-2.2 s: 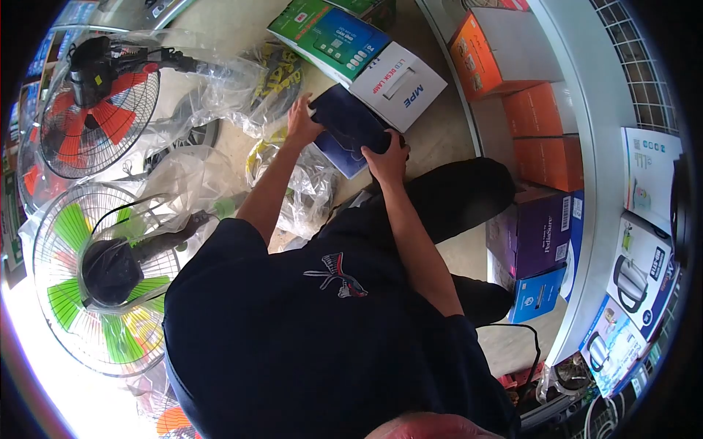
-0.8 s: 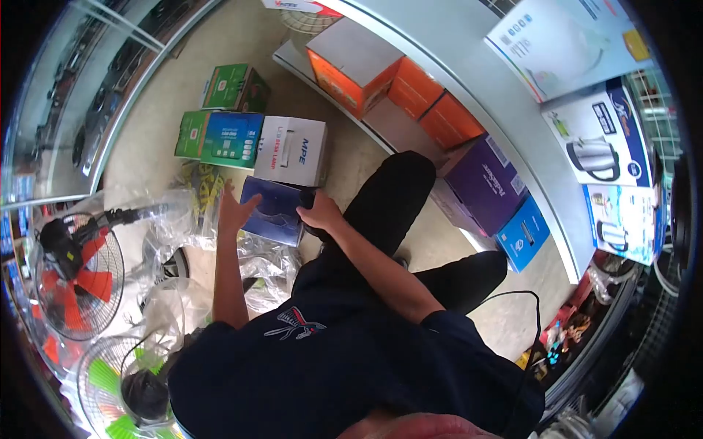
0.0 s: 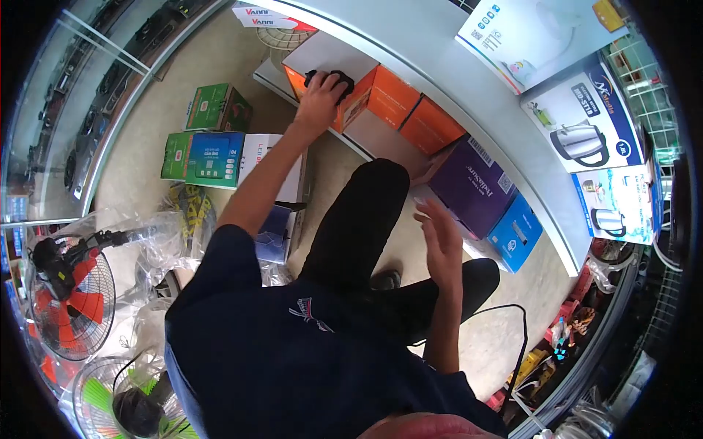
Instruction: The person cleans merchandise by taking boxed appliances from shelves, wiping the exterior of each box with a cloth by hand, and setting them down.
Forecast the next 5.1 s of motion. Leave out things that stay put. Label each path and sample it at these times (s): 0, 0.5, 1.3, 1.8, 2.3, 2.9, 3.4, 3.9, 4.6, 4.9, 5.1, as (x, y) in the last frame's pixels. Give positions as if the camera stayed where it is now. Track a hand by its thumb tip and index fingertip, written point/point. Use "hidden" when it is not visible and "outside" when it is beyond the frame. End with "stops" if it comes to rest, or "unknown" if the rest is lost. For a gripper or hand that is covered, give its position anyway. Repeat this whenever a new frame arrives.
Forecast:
black cloth: (332, 83) (322, 81) (451, 2) outside outside (341, 238) (313, 318) (317, 311) (437, 258) (479, 227) (501, 246)
white Rang Dong desk lamp box: (536, 33) (536, 33) (536, 33) (522, 16) (454, 17) (357, 177) (327, 177) (364, 168) (381, 184) (390, 189) (388, 182)
left hand: (329, 96)/(339, 80) (317, 95)/(333, 82) outside outside outside (277, 284)/(273, 226) (278, 310)/(275, 246) (284, 294)/(285, 236) (450, 273)/(455, 241) (476, 249)/(496, 219) (484, 263)/(510, 236)
right hand: (423, 224)/(426, 201) (435, 230)/(439, 211) (578, 120)/(594, 112) (586, 23)/(604, 33) unknown

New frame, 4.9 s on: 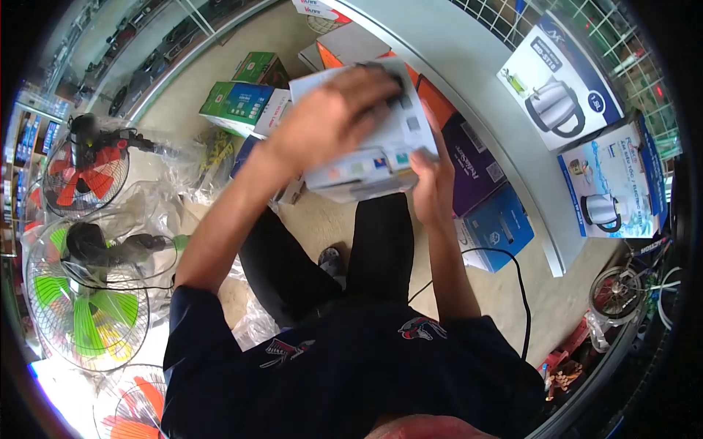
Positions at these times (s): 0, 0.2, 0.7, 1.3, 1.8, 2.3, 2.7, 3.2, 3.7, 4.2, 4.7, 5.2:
black cloth: (379, 88) (404, 110) (361, 83) (316, 167) (336, 127) (331, 173) (328, 138) (315, 174) (342, 161) (345, 185) (346, 192) (328, 197)
white Rang Dong desk lamp box: (368, 134) (371, 128) (372, 139) (380, 136) (393, 123) (389, 131) (396, 123) (355, 136) (373, 165) (351, 174) (334, 169) (354, 159)
left hand: (382, 112)/(398, 86) (390, 126)/(412, 101) (352, 118)/(381, 94) (314, 148)/(315, 130) (328, 129)/(329, 108) (339, 178)/(335, 161) (335, 146)/(328, 127) (311, 141)/(326, 137) (358, 146)/(367, 142) (355, 194)/(353, 176) (353, 195)/(350, 175) (341, 198)/(329, 176)
right hand: (414, 147)/(422, 104) (423, 142)/(430, 99) (426, 150)/(430, 112) (434, 135)/(437, 106) (469, 134)/(456, 99) (481, 135)/(465, 98) (475, 127)/(460, 96) (353, 213)/(347, 132) (349, 217)/(349, 164) (377, 172)/(363, 144) (352, 176)/(340, 150) (343, 143)/(343, 110)

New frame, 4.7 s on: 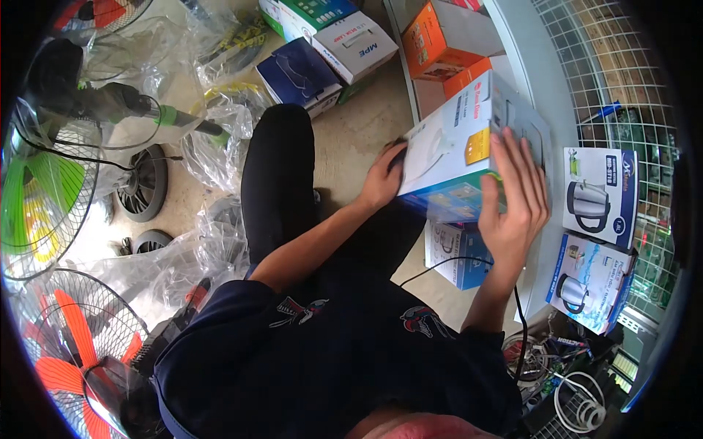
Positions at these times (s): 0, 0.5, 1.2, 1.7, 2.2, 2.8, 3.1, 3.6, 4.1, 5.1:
black cloth: (397, 155) (412, 158) (425, 124) (445, 152) (417, 169) (420, 143) (407, 135) (493, 141) (508, 135) (404, 198)
white Rang Dong desk lamp box: (470, 148) (498, 155) (479, 156) (482, 147) (484, 149) (483, 150) (480, 147) (489, 160) (490, 166) (483, 227)
left hand: (403, 161)/(410, 142) (426, 168)/(425, 139) (448, 128)/(442, 98) (448, 162)/(451, 138) (431, 187)/(425, 155) (450, 155)/(446, 118) (437, 129)/(435, 105) (487, 182)/(503, 154) (496, 187)/(515, 155) (434, 149)/(448, 152)
right hand: (490, 170)/(495, 139) (499, 135)/(517, 110) (493, 186)/(507, 93) (500, 139)/(504, 96) (511, 113)/(502, 88) (549, 118)/(542, 107) (563, 141)/(561, 131) (550, 216)/(558, 197) (550, 226)/(561, 209) (541, 282)/(550, 250)

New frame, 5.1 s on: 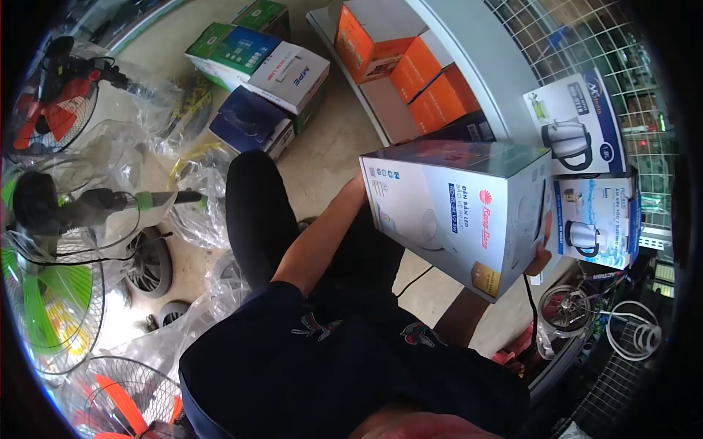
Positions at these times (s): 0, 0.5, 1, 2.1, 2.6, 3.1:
black cloth: (369, 209) (356, 229) (312, 177) (339, 101) (326, 119) (378, 174)
white Rang Dong desk lamp box: (461, 209) (435, 177) (345, 130) (345, 114) stops
left hand: (391, 149)/(407, 146) (354, 203)/(375, 203) (310, 141)/(302, 136) (344, 110)/(349, 94) (351, 126)/(360, 117) (378, 168)/(384, 144)
right hand: (541, 242)/(542, 205) (534, 191)/(532, 160) (406, 125)/(396, 113) (368, 105)/(368, 98) (368, 105)/(370, 100) (386, 146)/(371, 138)

